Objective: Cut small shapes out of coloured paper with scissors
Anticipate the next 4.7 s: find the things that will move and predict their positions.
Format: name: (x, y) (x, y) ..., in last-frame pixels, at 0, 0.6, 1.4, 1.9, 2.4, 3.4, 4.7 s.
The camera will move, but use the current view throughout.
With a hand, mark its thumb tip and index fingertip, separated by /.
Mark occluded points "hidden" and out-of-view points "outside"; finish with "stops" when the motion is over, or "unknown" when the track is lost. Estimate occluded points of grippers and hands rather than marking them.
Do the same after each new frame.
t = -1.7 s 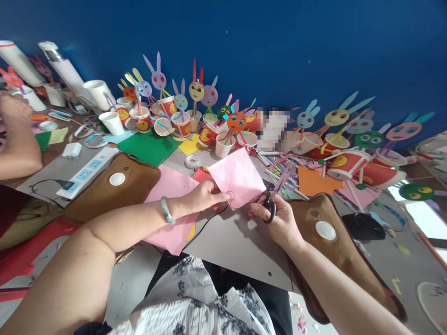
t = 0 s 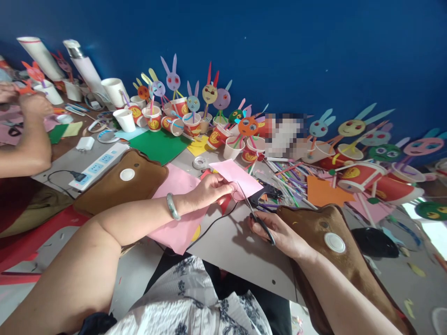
black-handled scissors: (254, 214) (254, 214) (254, 213) (253, 213) (253, 213) (285, 200) (285, 200)
pink paper sheet: (236, 178) (236, 178) (234, 177) (235, 174) (244, 174) hidden (280, 178)
left hand: (240, 186)/(232, 192) (240, 187)/(233, 191) (237, 187)/(229, 192) (237, 191)/(231, 192) (237, 192)/(230, 197) (239, 204)/(236, 205) (236, 200)/(236, 199)
right hand: (250, 223)/(257, 232) (249, 223)/(256, 233) (250, 222)/(262, 233) (250, 222)/(261, 234) (250, 220)/(264, 235) (266, 202)/(266, 214) (274, 196)/(265, 205)

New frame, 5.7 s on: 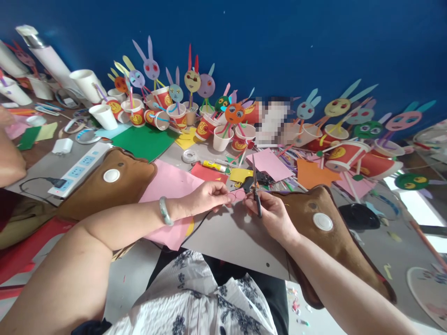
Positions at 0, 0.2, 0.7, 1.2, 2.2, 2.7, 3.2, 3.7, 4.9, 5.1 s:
black-handled scissors: (257, 191) (258, 194) (245, 210) (244, 207) (244, 207) (243, 207) (243, 207) (243, 208) (256, 193) (253, 195)
small pink paper piece with drawn circle: (237, 195) (228, 172) (227, 176) (230, 183) (231, 184) (231, 183) (231, 184) (227, 187) hidden hidden
left hand: (238, 198)/(228, 202) (227, 177)/(220, 182) (225, 180)/(216, 184) (228, 185)/(216, 186) (229, 188)/(220, 189) (230, 187)/(221, 189) (229, 189)/(226, 180) (229, 192)/(231, 186) (208, 203)/(219, 206) (202, 202)/(213, 210)
right hand: (245, 201)/(247, 205) (245, 206)/(245, 204) (234, 215)/(246, 221) (235, 214)/(244, 222) (235, 215)/(244, 224) (236, 213)/(247, 224) (236, 214)/(247, 224) (236, 217)/(249, 225) (244, 201)/(253, 208) (242, 202)/(254, 211)

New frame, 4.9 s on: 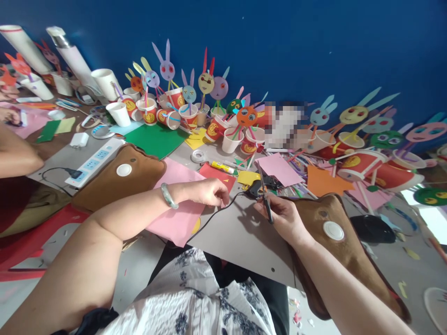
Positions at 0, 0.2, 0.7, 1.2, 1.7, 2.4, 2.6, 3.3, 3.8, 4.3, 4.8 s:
black-handled scissors: (265, 196) (262, 199) (261, 199) (261, 200) (251, 207) (244, 215) (242, 214) (235, 224) (243, 211) (263, 196) (248, 205)
left hand: (215, 203)/(226, 207) (209, 202)/(220, 211) (209, 200)/(215, 208) (210, 201)/(217, 208) (212, 198)/(221, 204) (213, 202)/(222, 210) (214, 200)/(224, 206) (216, 200)/(226, 209) (216, 194)/(228, 200) (237, 206)/(253, 191) (243, 224)/(258, 196)
right hand: (252, 204)/(261, 211) (250, 205)/(262, 215) (249, 204)/(263, 214) (247, 205)/(261, 214) (241, 214)/(252, 222) (239, 223)/(255, 226) (239, 224)/(255, 226) (241, 229)/(246, 229) (247, 217)/(253, 219) (250, 205)/(247, 204) (239, 213)/(247, 218)

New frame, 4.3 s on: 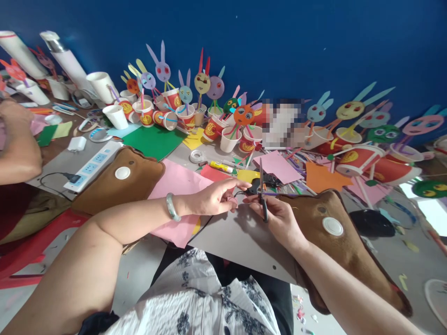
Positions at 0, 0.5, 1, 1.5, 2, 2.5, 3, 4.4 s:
black-handled scissors: (263, 194) (247, 203) (256, 198) (256, 199) (267, 196) (250, 200) stops
small pink paper piece with drawn circle: hidden hidden (243, 206) (243, 204) (240, 190) (238, 187) (238, 188) (238, 191)
left hand: (236, 205)/(252, 189) (243, 222)/(257, 194) (246, 222)/(248, 199) (244, 205)/(238, 206) (243, 192)/(234, 196) (238, 188)/(229, 191) (238, 190)/(228, 192) (240, 191)/(230, 195)
right hand: (249, 203)/(246, 202) (239, 211)/(247, 217) (245, 206)/(251, 210) (244, 208)/(250, 211) (253, 211)/(247, 201) (241, 218)/(249, 221) stops

